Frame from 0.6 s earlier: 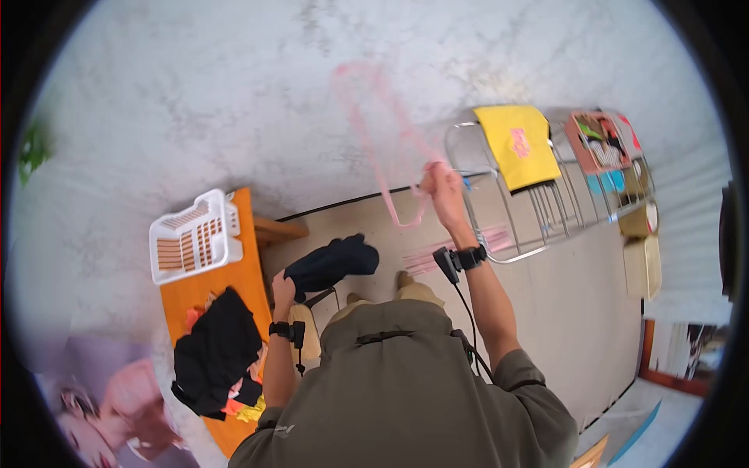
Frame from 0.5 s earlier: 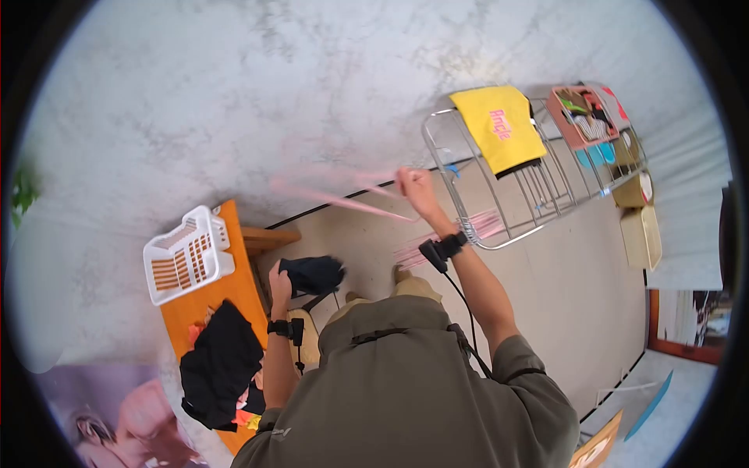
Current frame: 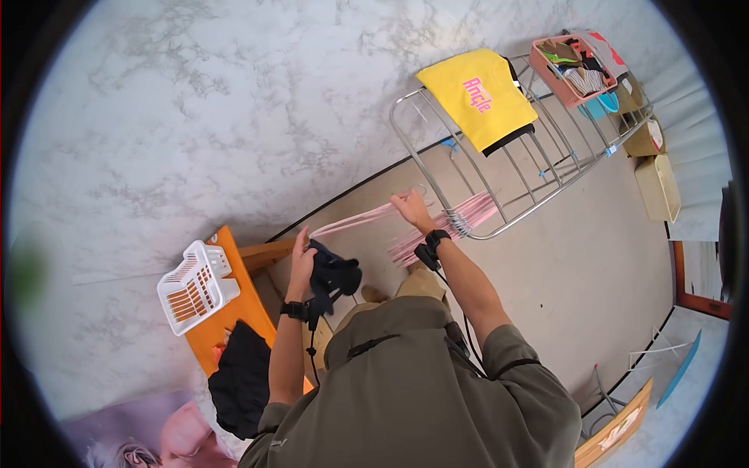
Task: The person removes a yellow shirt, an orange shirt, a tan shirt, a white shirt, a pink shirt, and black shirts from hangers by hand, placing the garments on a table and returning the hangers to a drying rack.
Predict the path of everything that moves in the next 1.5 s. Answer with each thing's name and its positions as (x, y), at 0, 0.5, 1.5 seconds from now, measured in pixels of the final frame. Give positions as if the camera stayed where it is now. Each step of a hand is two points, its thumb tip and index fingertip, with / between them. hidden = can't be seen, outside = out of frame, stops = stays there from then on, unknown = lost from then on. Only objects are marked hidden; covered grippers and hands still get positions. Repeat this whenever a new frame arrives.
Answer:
pink plastic hanger: (357, 219) (383, 216) (394, 239)
dark navy garment: (332, 275) (379, 226) (372, 271)
left hand: (313, 250)/(309, 227) (349, 231)/(350, 229) (361, 270)/(360, 252)
right hand: (391, 196)/(397, 201) (413, 192)/(415, 201) (414, 213)/(425, 217)

